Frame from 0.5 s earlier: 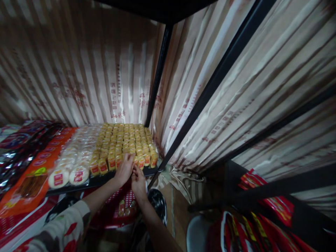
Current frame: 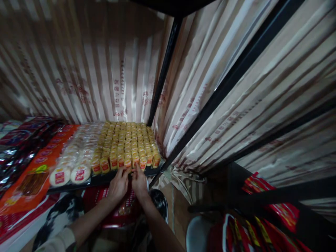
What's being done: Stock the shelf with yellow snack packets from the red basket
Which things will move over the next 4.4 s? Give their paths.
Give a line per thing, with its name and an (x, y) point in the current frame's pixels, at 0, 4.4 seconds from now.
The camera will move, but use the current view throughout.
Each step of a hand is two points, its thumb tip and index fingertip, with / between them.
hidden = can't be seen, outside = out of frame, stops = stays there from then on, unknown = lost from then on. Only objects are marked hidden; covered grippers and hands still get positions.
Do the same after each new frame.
right hand: (136, 173)/(134, 163) (109, 203)/(110, 199)

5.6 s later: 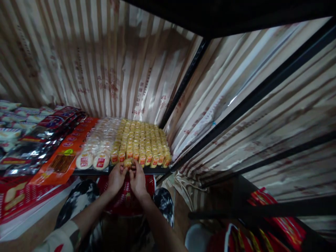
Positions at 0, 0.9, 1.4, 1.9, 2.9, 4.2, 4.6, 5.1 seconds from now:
left hand: (126, 167)/(125, 166) (127, 163)/(127, 164) (126, 162)/(126, 164) (125, 161)/(124, 163) (127, 159)/(125, 161) (128, 161)/(126, 163) (128, 163)/(127, 163) (129, 161)/(129, 159)
right hand: (132, 172)/(132, 161) (129, 173)/(128, 162) (129, 172)/(128, 161) (131, 172)/(133, 159) (131, 167)/(132, 157) (142, 166)/(145, 160) (138, 165)/(142, 159) (136, 161)/(137, 161)

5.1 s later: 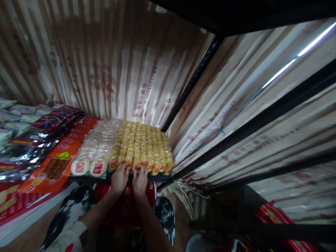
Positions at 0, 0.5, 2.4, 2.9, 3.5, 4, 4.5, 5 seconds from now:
yellow snack packet: hidden hidden hidden hidden hidden (133, 198) (142, 172) (141, 169)

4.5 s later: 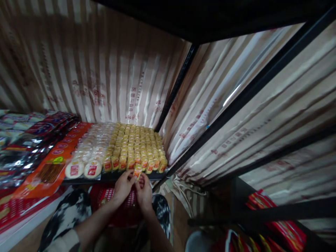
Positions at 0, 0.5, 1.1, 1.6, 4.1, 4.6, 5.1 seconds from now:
left hand: (135, 177)/(134, 171) (132, 174)/(133, 172) (134, 176)/(137, 171) (135, 175)/(136, 169) (124, 200)/(124, 195) (123, 205)/(124, 197) (126, 194)/(127, 187)
right hand: (137, 180)/(139, 173) (139, 175)/(139, 174) (140, 175)/(138, 169) (138, 176)/(137, 166) (122, 198)/(122, 201) (125, 201)/(124, 197) (126, 196)/(127, 189)

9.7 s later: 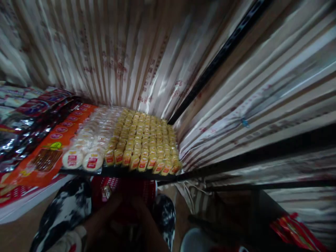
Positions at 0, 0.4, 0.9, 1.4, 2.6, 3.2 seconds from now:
yellow snack packet: hidden (131, 195) (131, 189) (124, 170) (122, 160) (123, 155)
left hand: (124, 193)/(128, 193) (126, 191)/(128, 189) (122, 199)/(123, 192) (116, 185)/(117, 176) (116, 164)/(114, 160) (116, 163)/(114, 154)

